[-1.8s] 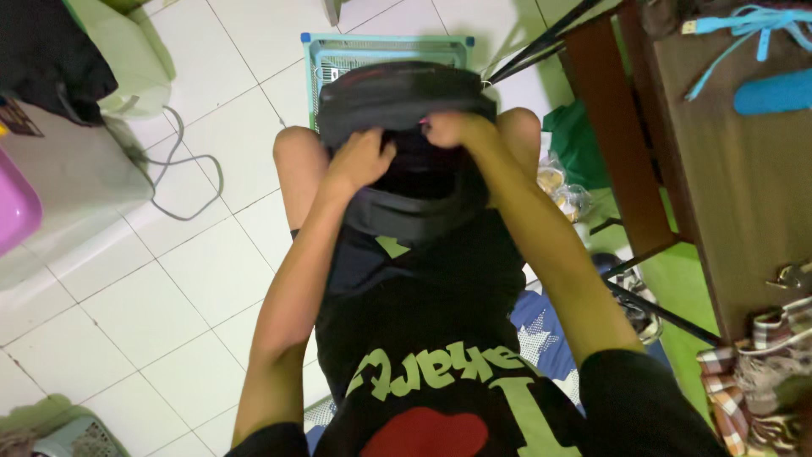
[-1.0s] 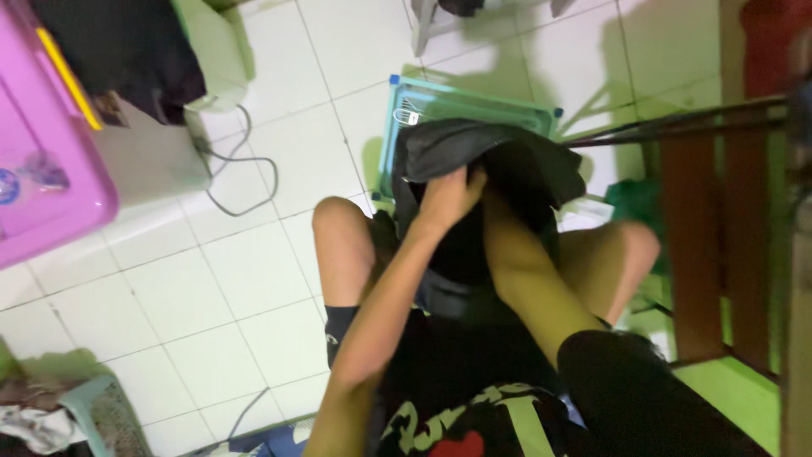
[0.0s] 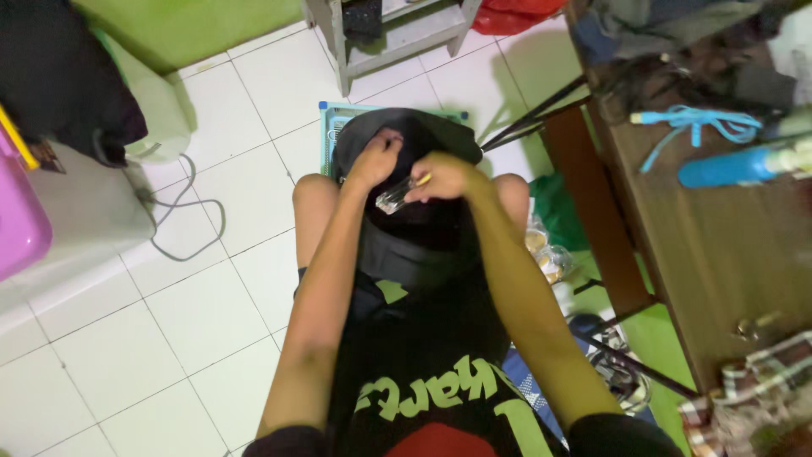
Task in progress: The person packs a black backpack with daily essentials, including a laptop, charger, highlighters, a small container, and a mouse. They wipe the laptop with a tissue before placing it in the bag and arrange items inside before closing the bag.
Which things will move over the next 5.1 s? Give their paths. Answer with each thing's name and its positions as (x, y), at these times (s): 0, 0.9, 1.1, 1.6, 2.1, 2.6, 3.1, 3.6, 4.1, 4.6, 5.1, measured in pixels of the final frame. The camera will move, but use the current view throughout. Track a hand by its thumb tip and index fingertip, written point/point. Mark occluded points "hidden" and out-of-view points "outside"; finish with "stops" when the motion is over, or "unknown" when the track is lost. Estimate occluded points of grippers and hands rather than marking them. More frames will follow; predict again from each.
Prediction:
black Lenovo backpack: (409, 197) (435, 233) (435, 233) (435, 233) (435, 233) (435, 233) (451, 202) (413, 207) (410, 187) (404, 207) (403, 212)
clear perfume bottle with gold cap: (400, 193) (476, 174) (477, 158) (524, 162) outside (792, 195) (753, 198) stops
left hand: (400, 139)/(399, 135) (477, 198)/(470, 172) (482, 182)/(479, 162) (525, 181)/(515, 159) (519, 190)/(514, 154) (481, 194)/(475, 180) (446, 219)/(439, 219) (413, 179)/(421, 157) (413, 185)/(425, 154) (407, 186)/(416, 158) (411, 185)/(415, 159)
right hand: (412, 200)/(421, 194) (513, 167)/(504, 153) (506, 153)/(497, 124) (543, 181)/(543, 160) outside (798, 195)/outside (773, 202)/outside (423, 214)/(416, 207) (419, 197)/(423, 190) (421, 191)/(427, 183) (422, 190)/(427, 179)

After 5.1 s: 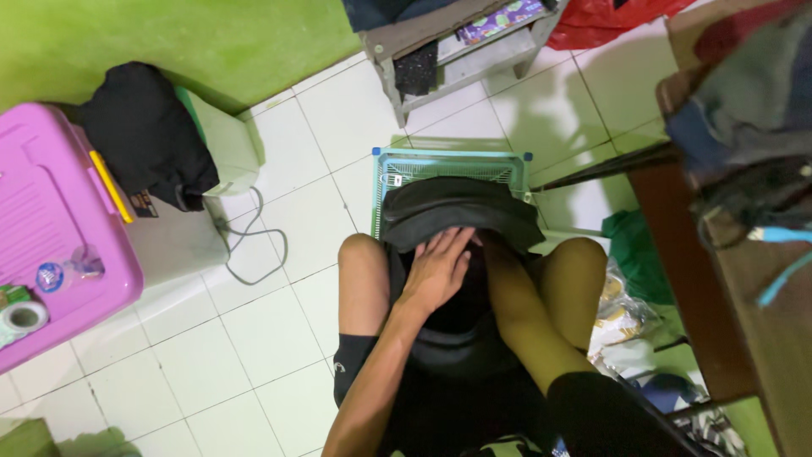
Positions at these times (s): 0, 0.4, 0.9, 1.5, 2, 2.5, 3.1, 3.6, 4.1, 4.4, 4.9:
black Lenovo backpack: (457, 260) (467, 254) (502, 302) stops
pink highlighter: hidden (473, 234) (553, 362) (496, 279) (562, 304) (545, 266) (569, 240) (638, 252) (679, 269) (744, 271) outside
white tissue: hidden hidden (526, 342) (624, 259) (610, 237) (648, 217) (575, 302) outside outside outside outside
left hand: (465, 256)/(468, 228) (471, 243)/(466, 223) (537, 333)/(527, 304) (471, 267)/(465, 241) (524, 288)/(528, 244) (508, 268)/(517, 229) (520, 256)/(526, 235) (577, 262)/(579, 246) (614, 275)/(613, 260) (670, 283)/(668, 267) (755, 340)/(759, 327)
right hand: (477, 223)/(482, 210) (465, 231)/(463, 215) (536, 347)/(530, 308) (614, 277)/(645, 256) (606, 275)/(607, 282) (648, 248)/(695, 219) (589, 322)/(606, 293) outside outside (811, 294)/outside outside

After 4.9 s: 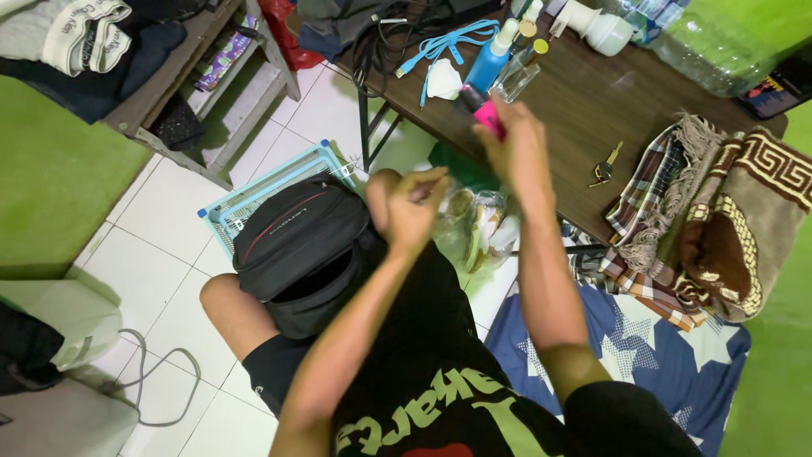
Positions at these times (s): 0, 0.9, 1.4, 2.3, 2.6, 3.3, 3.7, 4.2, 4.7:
black Lenovo backpack: (308, 251) (296, 269) (304, 297) (317, 290) (318, 284) (287, 255) (288, 252) (296, 250) (241, 232)
pink highlighter: (483, 112) (439, 139) (411, 216) stops
black ThinkPad laptop: hidden hidden hidden hidden (350, 310) (293, 260) (286, 255) (296, 264) (236, 259)
left hand: (444, 182)/(440, 173) (316, 278)/(303, 264) (272, 294)/(268, 258) (325, 347)/(336, 312) (325, 341)/(331, 312) (255, 297)/(250, 287) (261, 302)/(245, 285) (274, 296)/(258, 295) (190, 295)/(162, 294)
right hand: (476, 130)/(492, 93) (466, 132)/(470, 115) (325, 270)/(309, 263) (380, 307)/(353, 311) (372, 293)/(353, 284) (333, 235)/(335, 216) (329, 226)/(331, 209) (341, 240)/(332, 227) (290, 242)/(276, 214)

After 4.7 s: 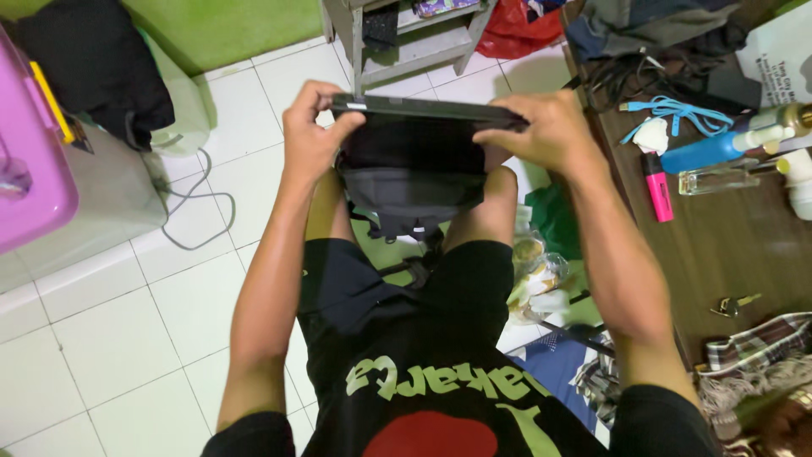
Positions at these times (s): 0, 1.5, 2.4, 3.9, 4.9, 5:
white tissue: (651, 135) (651, 135) hidden (564, 89) (367, 144) (424, 131)
black ThinkPad laptop: (425, 117) (393, 180) (407, 188) (402, 200) (405, 189) (400, 189)
left hand: (366, 115)/(342, 97) (400, 139)/(378, 110) (389, 162)/(381, 140) (329, 169)/(318, 147) (293, 153)/(304, 142) (294, 151)/(303, 139)
right hand: (480, 138)/(490, 107) (491, 192)/(487, 183) (664, 107)/(668, 89) (581, 118)/(597, 93) (369, 160)/(363, 150) (428, 143)/(419, 130)

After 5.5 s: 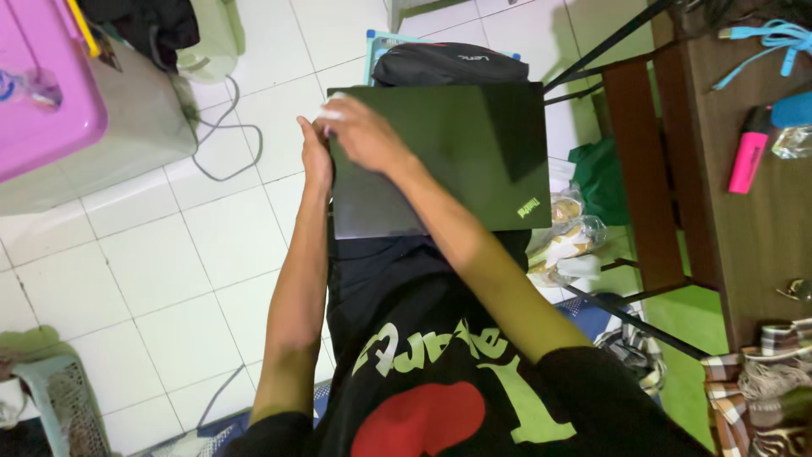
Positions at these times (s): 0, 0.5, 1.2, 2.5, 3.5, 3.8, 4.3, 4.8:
white tissue: (332, 112) (358, 223) (344, 169) (356, 190) (452, 110) (488, 133) (545, 115) hidden
black ThinkPad laptop: (439, 160) (432, 159) (427, 157) (446, 154) (419, 163) (418, 161) (432, 148) (451, 128)
left hand: (299, 117)/(326, 114) (327, 114)/(327, 98) (321, 115)/(323, 99) (285, 122)/(329, 96) (398, 130)/(370, 84) (395, 130)/(370, 88) (353, 110)/(320, 105) (265, 109)/(308, 130)
right hand: (341, 130)/(321, 114) (378, 247)/(357, 238) (337, 209)/(339, 157) (357, 233)/(336, 202) (457, 124)/(451, 105) (473, 150)/(491, 121) (530, 108)/(539, 105) (635, 141)/(594, 128)

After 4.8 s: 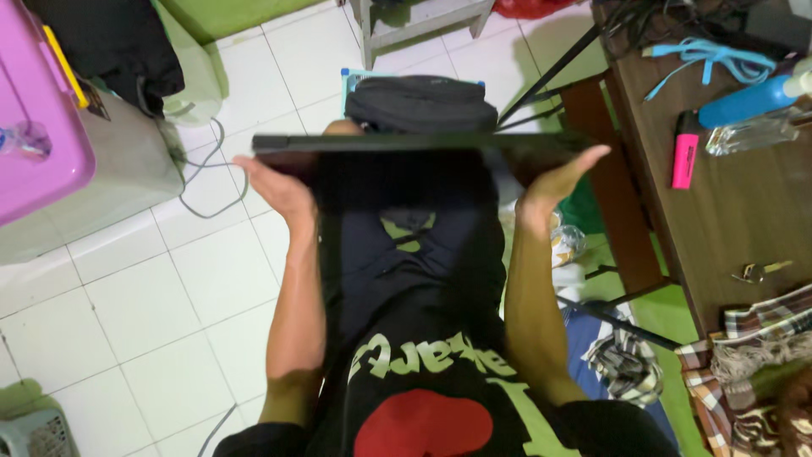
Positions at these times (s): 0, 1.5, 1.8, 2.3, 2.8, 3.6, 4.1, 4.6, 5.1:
white tissue: hidden (513, 152) (463, 123) (339, 155) (420, 177) (381, 220) (340, 245) (319, 254) hidden
black ThinkPad laptop: (419, 159) (403, 171) (405, 179) (404, 173) (401, 175) (405, 179) (405, 181) stops
left hand: (240, 156)/(284, 172) (314, 168)/(307, 147) (314, 173)/(314, 156) (269, 169)/(310, 157) (314, 153)/(321, 156) (313, 151)/(325, 155) (311, 158)/(321, 161) (303, 169)/(318, 166) (317, 174)/(319, 169)
right hand: (593, 156)/(555, 148) (526, 140)/(512, 129) (464, 124)/(467, 112) (336, 159)/(319, 135) (428, 186)/(415, 167) (376, 247)/(359, 237) (385, 263)/(364, 259) (338, 288)/(319, 275) (406, 202)/(398, 167)

